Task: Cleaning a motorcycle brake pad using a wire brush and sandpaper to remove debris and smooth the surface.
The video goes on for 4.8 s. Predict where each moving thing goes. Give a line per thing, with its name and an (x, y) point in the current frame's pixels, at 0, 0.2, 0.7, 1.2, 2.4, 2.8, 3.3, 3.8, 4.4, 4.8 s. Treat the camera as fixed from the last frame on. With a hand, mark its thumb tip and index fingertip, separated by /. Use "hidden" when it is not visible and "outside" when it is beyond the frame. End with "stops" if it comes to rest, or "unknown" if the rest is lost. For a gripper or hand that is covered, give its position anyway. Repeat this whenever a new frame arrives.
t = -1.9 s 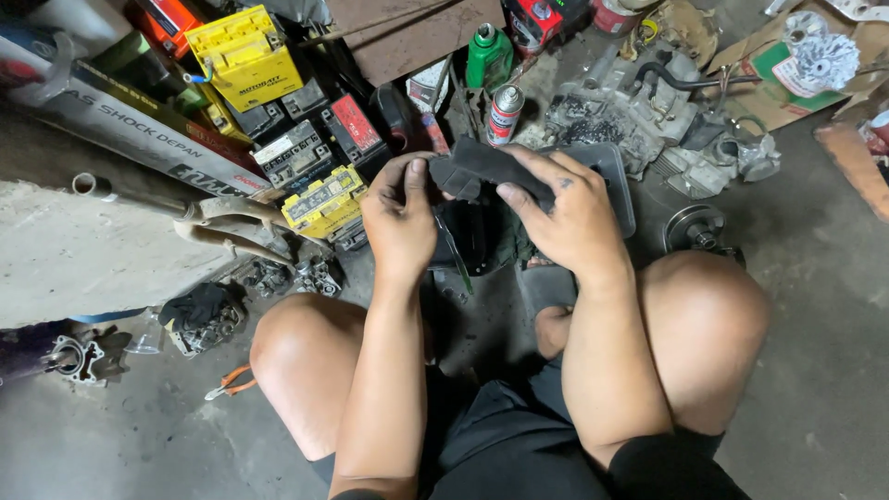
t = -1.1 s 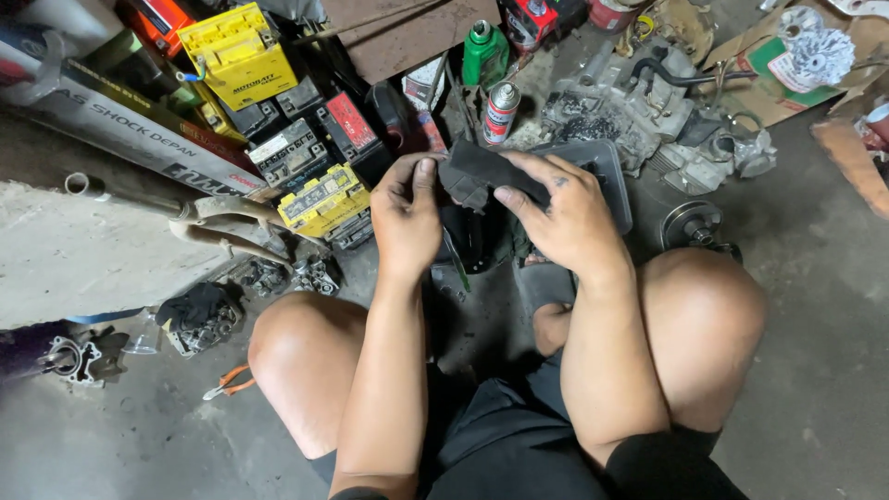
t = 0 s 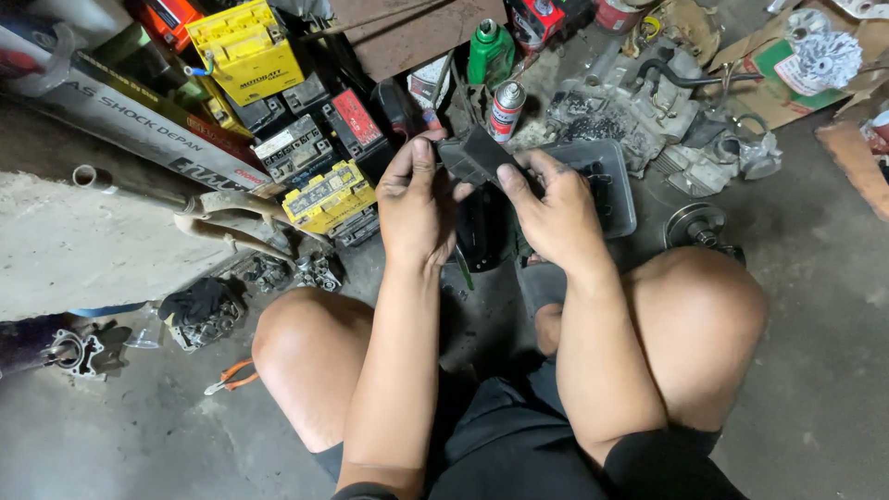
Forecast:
dark gray brake pad: (460, 162) (446, 167) (452, 173) (437, 173) (458, 180) (469, 186) (469, 182) (471, 178) (498, 169) (489, 161)
black-handled wire brush: (500, 161) (500, 169) (488, 167) (486, 179) (494, 172) (493, 175) (513, 158) (523, 151) (578, 142) (533, 132)
left hand: (423, 143)/(441, 136) (408, 147)/(424, 138) (415, 140)/(426, 135) (403, 146)/(414, 139) (428, 147)/(441, 143) (440, 147)/(454, 142) (442, 145)/(452, 138) (439, 150)/(456, 144) (460, 156)/(476, 149) (451, 156)/(458, 153)
right hand: (502, 167)/(507, 167) (507, 171)/(509, 169) (489, 171)/(487, 176) (491, 180)/(497, 183) (505, 176)/(502, 180) (495, 175)/(502, 171) (514, 164)/(530, 157) (510, 169)/(514, 158) (522, 155)/(530, 151) (544, 149)/(552, 93)

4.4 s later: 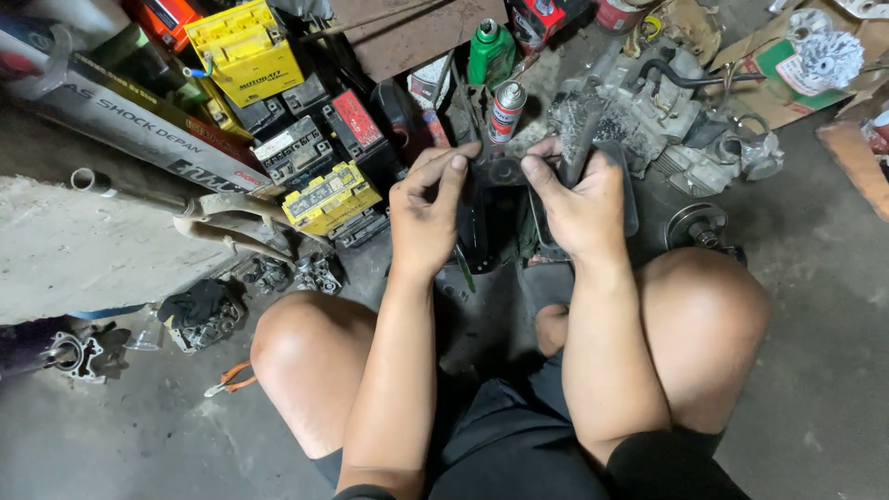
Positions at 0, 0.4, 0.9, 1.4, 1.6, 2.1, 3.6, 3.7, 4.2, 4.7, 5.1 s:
dark gray brake pad: (500, 171) (491, 162) (472, 150) (450, 155) (469, 147) (470, 150) (474, 152) (482, 162) (493, 168) (477, 141) (487, 158)
black-handled wire brush: (581, 143) (535, 133) (504, 137) (480, 158) (502, 141) (502, 143) (528, 138) (543, 136) (558, 144) (513, 154) (528, 139)
left hand: (462, 158)/(478, 151) (452, 157)/(459, 154) (436, 157)/(447, 151) (421, 155)/(436, 149) (430, 159)/(444, 153) (435, 156)/(447, 150) (429, 154)/(442, 150) (437, 154)/(450, 153) (467, 163)/(463, 155) (463, 162)/(468, 170) (479, 169)/(472, 178)
right hand: (524, 156)/(532, 152) (547, 151)/(555, 94) (503, 158)/(524, 105) (473, 179)/(489, 127) (498, 162)/(523, 115) (501, 163)/(524, 116) (526, 155)/(548, 106) (527, 154)/(557, 102) (521, 165)/(524, 167) (483, 185)/(491, 175) (529, 145)/(540, 126)

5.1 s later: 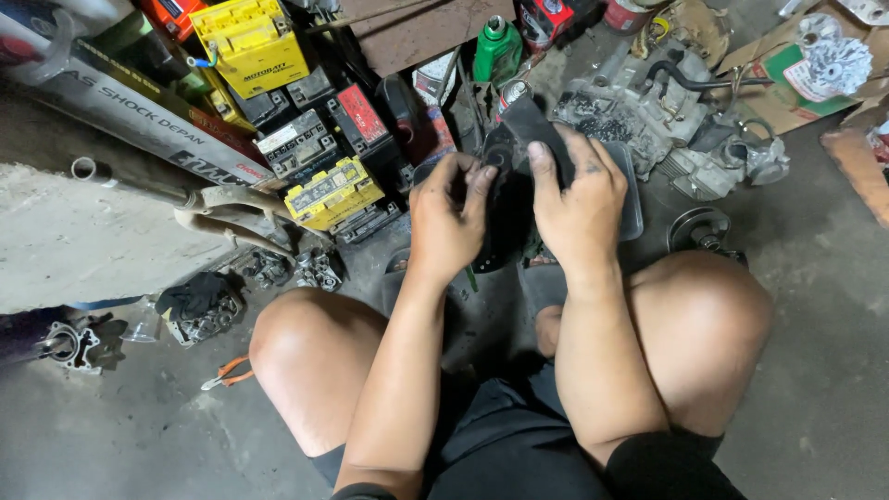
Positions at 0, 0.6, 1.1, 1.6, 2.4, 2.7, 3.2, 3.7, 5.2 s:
dark gray brake pad: (496, 156) (499, 161) (519, 180) (519, 158) (487, 147) (490, 155) (521, 190) (505, 160) (512, 171)
black-handled wire brush: (538, 137) (534, 147) (606, 136) (631, 130) (527, 134) (516, 136) (570, 146) (563, 143) (542, 148)
left hand: (487, 167)/(480, 176) (490, 172)/(482, 180) (498, 193)/(490, 196) (492, 176)/(500, 197) (463, 164)/(477, 191) (476, 168)/(484, 198) (495, 191)/(483, 220) (521, 202)/(511, 203) (505, 197)/(500, 224)
right hand: (539, 143)/(551, 124) (531, 153)/(545, 134) (561, 153)/(564, 160) (575, 138)/(572, 142) (535, 154)/(548, 106) (523, 156)/(535, 106) (544, 161)/(551, 164) (528, 157)/(531, 163) (541, 165)/(556, 112)

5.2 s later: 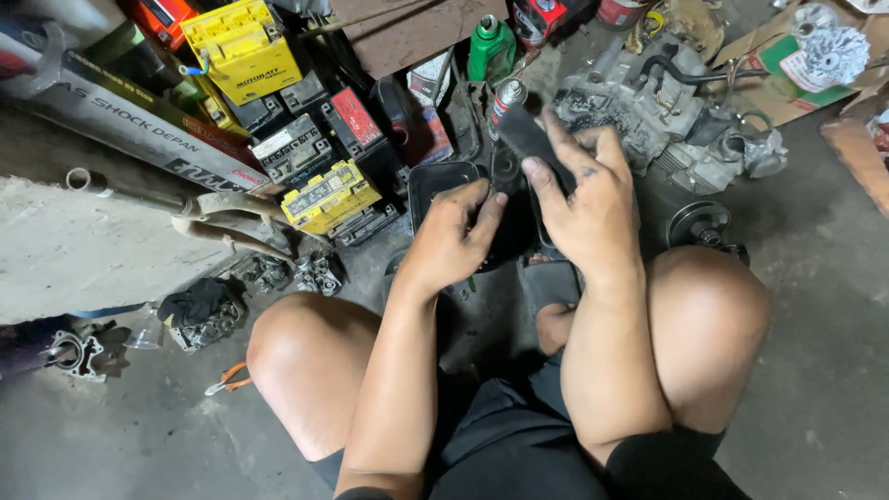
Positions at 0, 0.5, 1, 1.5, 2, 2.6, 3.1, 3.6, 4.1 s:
dark gray brake pad: (504, 169) (496, 186) (503, 168) (511, 171) (507, 165) (509, 171) (494, 149) (495, 193) (472, 156)
black-handled wire brush: (533, 146) (517, 170) (532, 148) (542, 136) (540, 137) (539, 140) (545, 152) (535, 167) (503, 152)
left hand: (498, 195)/(493, 222) (491, 193)/(486, 219) (499, 194)/(490, 223) (503, 200)/(496, 224) (502, 195)/(495, 217) (501, 201)/(492, 222) (498, 177)/(503, 197) (488, 181)/(480, 182) (465, 162)/(461, 158)
right hand: (533, 163)/(546, 109) (516, 184)/(522, 134) (534, 163)/(545, 112) (545, 153)/(561, 106) (542, 157)/(558, 109) (540, 156)/(558, 110) (505, 172)/(513, 171) (520, 178)/(529, 162) (514, 173)/(514, 113)

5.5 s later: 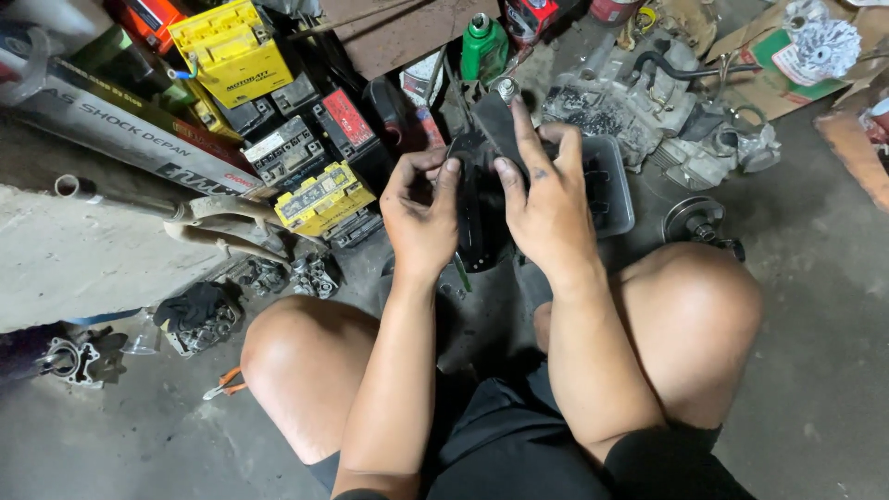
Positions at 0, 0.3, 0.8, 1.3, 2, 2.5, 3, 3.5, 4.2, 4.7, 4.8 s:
dark gray brake pad: (468, 147) (461, 147) (462, 152) (447, 153) (445, 151) (464, 150) (473, 147) (466, 182) (470, 144) (478, 168) (474, 164)
black-handled wire brush: (501, 135) (495, 143) (490, 145) (474, 155) (472, 152) (495, 142) (519, 128) (517, 162) (533, 144) (502, 154) (500, 153)
left hand: (450, 157)/(445, 156) (441, 153)/(439, 153) (454, 155)/(450, 157) (445, 154)/(443, 155) (444, 151)/(442, 152) (449, 153)/(448, 157) (450, 155)/(448, 157) (472, 169)/(465, 152) (481, 177)/(482, 190) (475, 186)/(471, 192) (473, 185)/(473, 195)
right hand: (504, 164)/(515, 103) (502, 168)/(507, 109) (495, 171)/(499, 109) (482, 182)/(479, 124) (479, 178)/(478, 119) (504, 167)/(508, 107) (525, 156)/(535, 103) (499, 189)/(497, 178) (494, 169)/(498, 158) (505, 162)/(518, 111) (503, 163)/(516, 111)

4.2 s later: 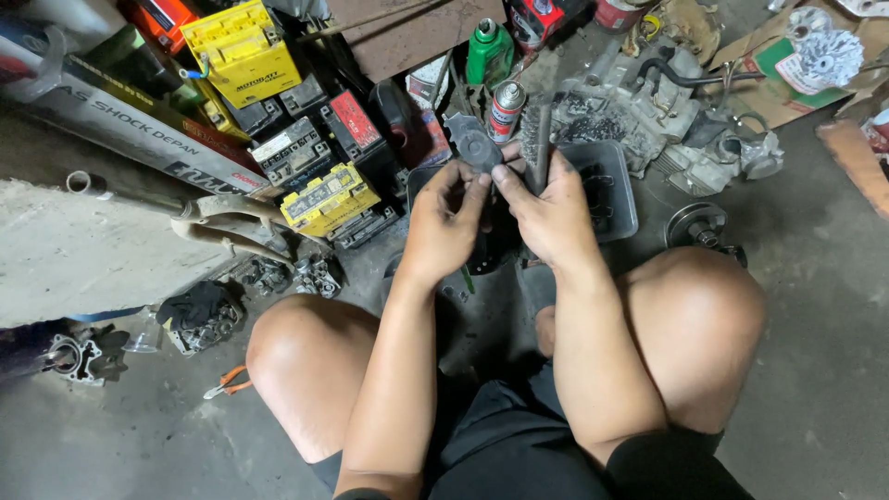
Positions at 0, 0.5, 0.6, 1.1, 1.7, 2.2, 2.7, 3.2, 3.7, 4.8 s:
dark gray brake pad: (475, 146) (483, 169) (480, 165) (494, 138) (508, 172) (495, 178) (503, 176) (500, 174) (495, 161) (482, 151)
black-handled wire brush: (538, 146) (508, 155) (506, 154) (507, 173) (534, 144) (519, 157) (526, 149) (526, 149) (525, 146) (549, 130)
left hand: (486, 178)/(487, 191) (481, 186)/(476, 193) (479, 186)/(479, 196) (489, 188)/(490, 199) (507, 205)/(499, 210) (497, 203)/(496, 208) (503, 204)/(498, 208) (498, 200)/(494, 204) (494, 194)/(491, 200) (479, 184)/(476, 195)
right hand: (499, 171)/(503, 160) (510, 163)/(523, 113) (508, 164)/(522, 113) (500, 187)/(513, 138) (527, 157)/(549, 110) (509, 170)/(529, 123) (520, 163)/(541, 121) (521, 161)/(542, 121) (520, 158)/(538, 118) (545, 142)/(578, 109)

